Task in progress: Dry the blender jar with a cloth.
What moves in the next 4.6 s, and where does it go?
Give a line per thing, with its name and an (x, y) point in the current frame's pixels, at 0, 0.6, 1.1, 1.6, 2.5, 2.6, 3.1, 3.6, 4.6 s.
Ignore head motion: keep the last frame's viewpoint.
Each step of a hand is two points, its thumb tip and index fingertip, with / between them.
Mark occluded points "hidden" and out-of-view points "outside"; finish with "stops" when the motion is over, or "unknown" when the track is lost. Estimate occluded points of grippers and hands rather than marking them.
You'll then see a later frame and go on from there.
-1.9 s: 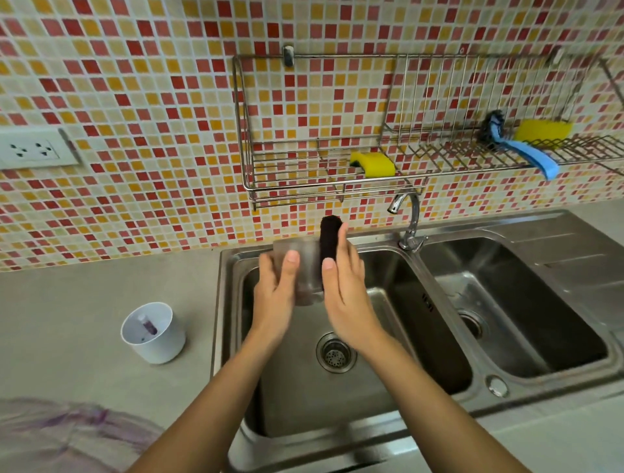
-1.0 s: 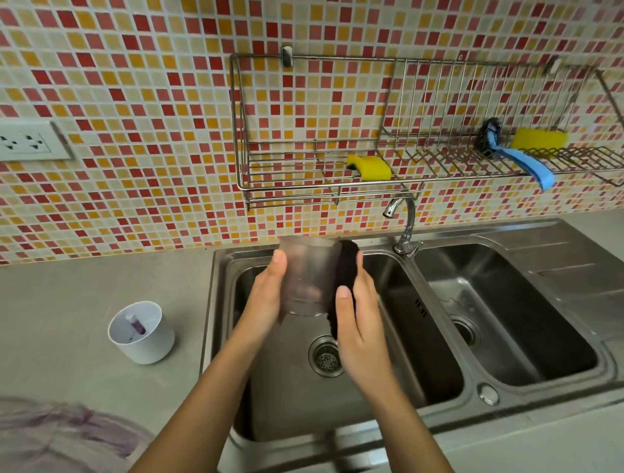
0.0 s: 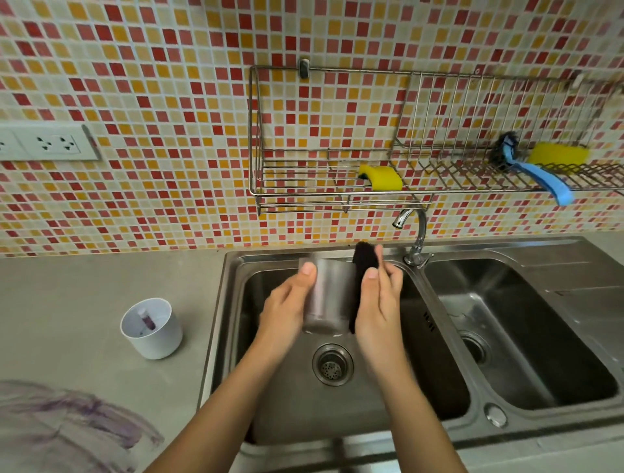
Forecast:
clear plastic blender jar: (328, 295) (308, 281) (301, 291) (312, 298) (313, 296) (317, 299) (310, 298) (305, 287) (310, 294)
black cloth: (362, 273) (337, 276) (330, 287) (345, 289) (351, 287) (354, 288) (344, 293) (343, 288) (347, 286)
left hand: (315, 261)/(333, 273) (321, 281)/(319, 275) (299, 280)/(313, 277) (303, 287)/(313, 278) (293, 277)/(318, 271) (292, 279)/(312, 274) (309, 280)/(310, 282) (290, 270)/(302, 266) (321, 288)/(304, 279)
right hand: (368, 272)/(372, 244) (346, 278)/(361, 247) (337, 290)/(348, 256) (348, 291)/(358, 256) (359, 287)/(364, 253) (359, 288)/(371, 253) (347, 298)/(364, 264) (346, 295)/(358, 265) (352, 292)/(358, 263)

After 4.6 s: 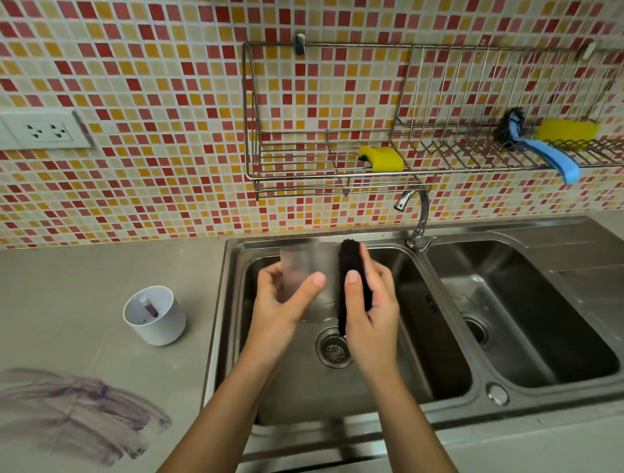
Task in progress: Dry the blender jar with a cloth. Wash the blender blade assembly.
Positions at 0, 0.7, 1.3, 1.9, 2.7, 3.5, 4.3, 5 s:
clear plastic blender jar: (310, 278) (307, 266) (275, 214) (105, 260) (99, 319) (91, 323) stops
black cloth: (348, 270) (351, 265) (302, 128) (312, 160) stops
curved yellow scrub sponge: (382, 159) (382, 159) (382, 159) (382, 159) (382, 159) (382, 159) (382, 159) (367, 140)
white blender blade shaft: (149, 307) (149, 307) (149, 307) (149, 307) (149, 307) (142, 309) (296, 238) (351, 227)
left hand: (321, 272)/(304, 263) (314, 260)/(307, 238) (303, 210)/(250, 178) (122, 245)/(75, 241) (108, 323)/(68, 293) (146, 291)/(148, 289) (274, 225)/(278, 239) (328, 221)/(333, 229)
right hand: (352, 276)/(358, 247) (357, 263)/(364, 235) (299, 130)/(302, 123) (169, 144)/(173, 123) (124, 333)/(167, 289) (130, 331)/(170, 288) (376, 221)/(371, 187) (371, 142)/(376, 128)

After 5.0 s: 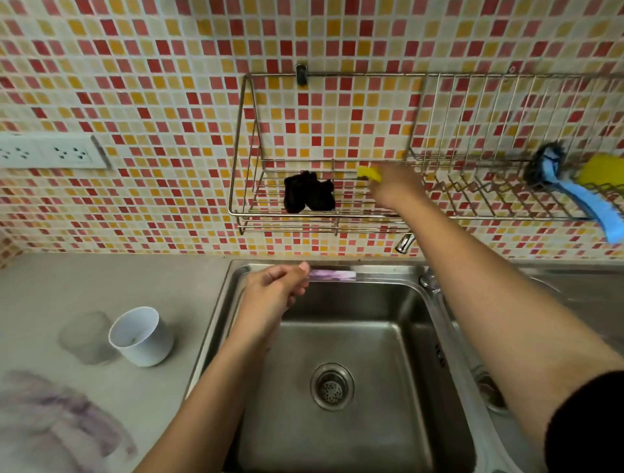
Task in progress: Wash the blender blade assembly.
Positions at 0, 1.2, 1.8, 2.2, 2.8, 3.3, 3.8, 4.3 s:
curved yellow scrub sponge: (371, 174) (397, 315) (418, 322) (423, 331) (421, 345) (412, 336) (405, 332) (432, 295)
white blender blade shaft: (330, 276) (393, 330) (399, 327) (382, 330) (359, 325) (381, 330) (380, 335) (371, 316)
left hand: (306, 267)/(311, 276) (394, 327)/(395, 321) (391, 335)/(393, 325) (368, 322)/(377, 320) (360, 319)/(369, 312) (376, 327)/(382, 332) (376, 329)/(386, 337) (358, 310)/(365, 322)
right hand: (371, 178)/(379, 163) (409, 329)/(410, 306) (419, 330)/(422, 308) (424, 337)/(428, 317) (419, 347)/(428, 323) (411, 346)/(422, 319) (414, 339)/(421, 315) (431, 300)/(447, 281)

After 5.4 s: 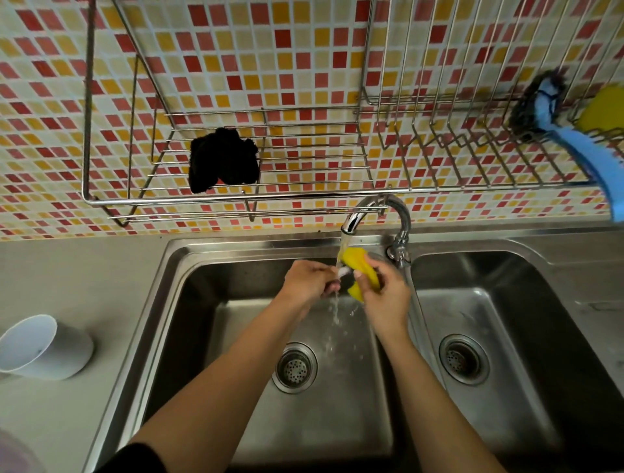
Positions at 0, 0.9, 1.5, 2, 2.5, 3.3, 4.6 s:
curved yellow scrub sponge: (360, 269) (361, 270) (365, 256) (352, 258) (359, 262) (346, 261) (336, 291)
white blender blade shaft: (341, 273) (341, 252) (338, 257) (333, 260) (345, 260) (329, 255) hidden
left hand: (338, 273)/(344, 277) (337, 251)/(342, 250) (326, 258)/(332, 262) (330, 256)/(334, 260) (343, 245)/(341, 241) (323, 248)/(326, 255) (305, 287)/(308, 275)
right hand: (362, 271)/(370, 257) (354, 271)/(368, 259) (362, 259)/(372, 248) (358, 260)/(370, 240) (360, 263)/(369, 244) (338, 268)/(364, 242) (342, 273)/(344, 284)

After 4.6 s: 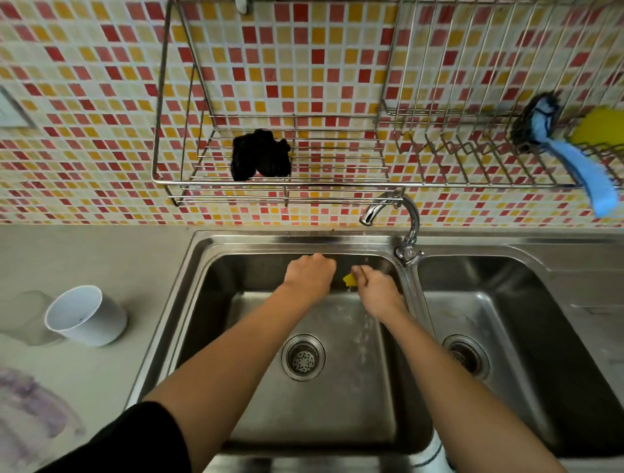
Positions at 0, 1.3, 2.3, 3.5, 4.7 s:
black cloth: (260, 155) (260, 155) (260, 155) (201, 278) (247, 325)
curved yellow scrub sponge: (350, 280) (319, 153) stops
white blender blade shaft: hidden (278, 270) (245, 340) (179, 297) (222, 324)
left hand: (323, 273)/(325, 264) (289, 272)/(288, 267) (245, 328)/(246, 320) (164, 296)/(159, 291) (208, 339)/(212, 317)
right hand: (356, 264)/(356, 275) (322, 142)/(323, 129) (304, 290)/(300, 277) (190, 289)/(197, 238) (240, 333)/(248, 312)

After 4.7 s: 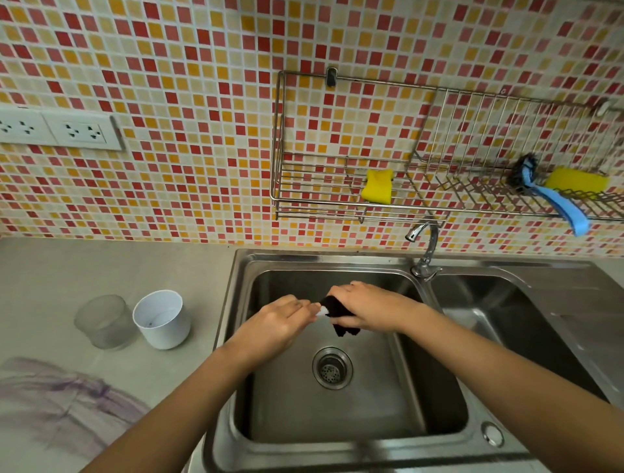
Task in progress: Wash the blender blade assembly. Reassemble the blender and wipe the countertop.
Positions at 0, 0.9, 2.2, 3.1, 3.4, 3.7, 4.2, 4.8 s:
black cloth: (338, 313) (348, 278) (346, 326) (312, 184) (316, 188) stops
white blender blade shaft: (322, 311) (304, 298) (327, 323) (301, 261) (278, 262) (201, 255) (148, 290) (155, 308)
left hand: (308, 325)/(316, 305) (306, 290)/(305, 285) (303, 331)/(322, 320) (297, 270)/(295, 268) (275, 280)/(270, 282) (201, 275)/(180, 253) (153, 290)/(146, 275) (156, 304)/(152, 296)
right hand: (329, 321)/(330, 307) (347, 296)/(348, 272) (337, 326)/(323, 313) (307, 165)/(320, 165) (296, 154)/(308, 148) (238, 204)/(239, 204) (169, 340)/(201, 287) (154, 340)/(179, 302)

